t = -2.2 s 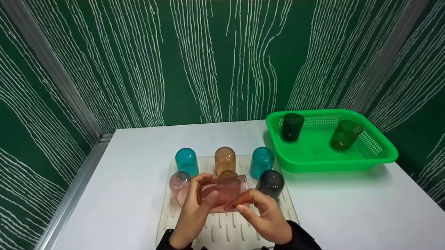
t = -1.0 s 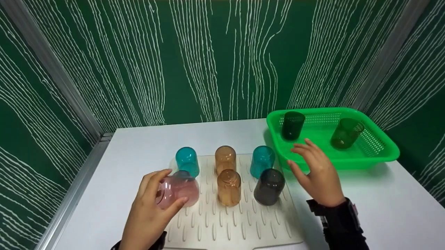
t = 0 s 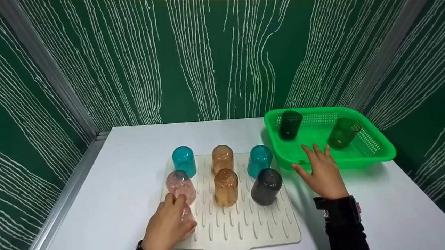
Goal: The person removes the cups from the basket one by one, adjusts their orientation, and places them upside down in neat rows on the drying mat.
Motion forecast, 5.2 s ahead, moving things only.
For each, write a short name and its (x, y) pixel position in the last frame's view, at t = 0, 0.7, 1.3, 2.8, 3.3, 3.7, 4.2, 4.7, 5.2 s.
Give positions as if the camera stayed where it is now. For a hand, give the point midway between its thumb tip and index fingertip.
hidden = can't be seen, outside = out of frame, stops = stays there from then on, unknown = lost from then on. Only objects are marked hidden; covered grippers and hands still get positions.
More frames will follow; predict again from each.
dark gray translucent cup: (290, 125) (290, 125) (290, 125) (290, 125) (290, 126) (291, 129) (292, 134) (286, 120) (269, 140)
left hand: (200, 211) (201, 207) (187, 172) (169, 172) stops
right hand: (306, 155) (304, 157) (301, 157) (295, 128) (297, 133) unknown

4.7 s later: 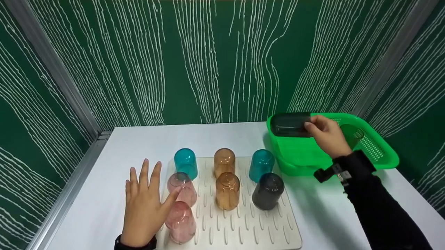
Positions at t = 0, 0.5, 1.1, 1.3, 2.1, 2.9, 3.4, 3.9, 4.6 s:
dark gray translucent cup: (291, 125) (273, 144) (224, 190) (218, 197) (212, 193) (221, 206) (229, 219) (231, 220) (231, 222)
right hand: (314, 124) (299, 149) (255, 196) (249, 203) (256, 194) (297, 160) stops

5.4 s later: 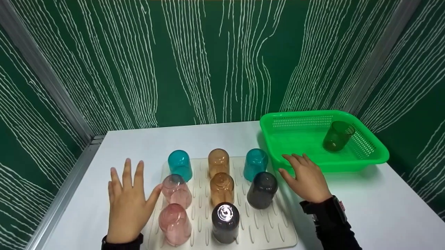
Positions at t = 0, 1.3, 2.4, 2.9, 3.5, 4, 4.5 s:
amber translucent cup: (338, 136) (338, 136) hidden hidden (328, 134) (307, 121) (271, 142)
left hand: (162, 174) (160, 178) (162, 180) (162, 181) (163, 181) (169, 179) (180, 178)
right hand: (290, 162) (330, 113) unknown

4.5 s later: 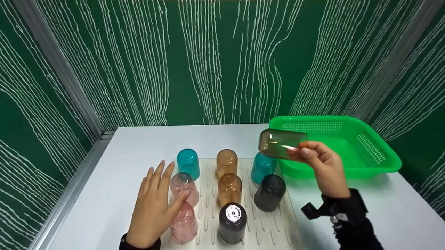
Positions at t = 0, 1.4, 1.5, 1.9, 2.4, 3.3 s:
amber translucent cup: (283, 144) (225, 196) (225, 196) (220, 194) (229, 199) (272, 223)
left hand: (190, 176) (227, 187) (227, 188) (222, 186) (230, 191) (292, 222)
right hand: (308, 148) (254, 202) (254, 203) (264, 199) (303, 162) (307, 166)

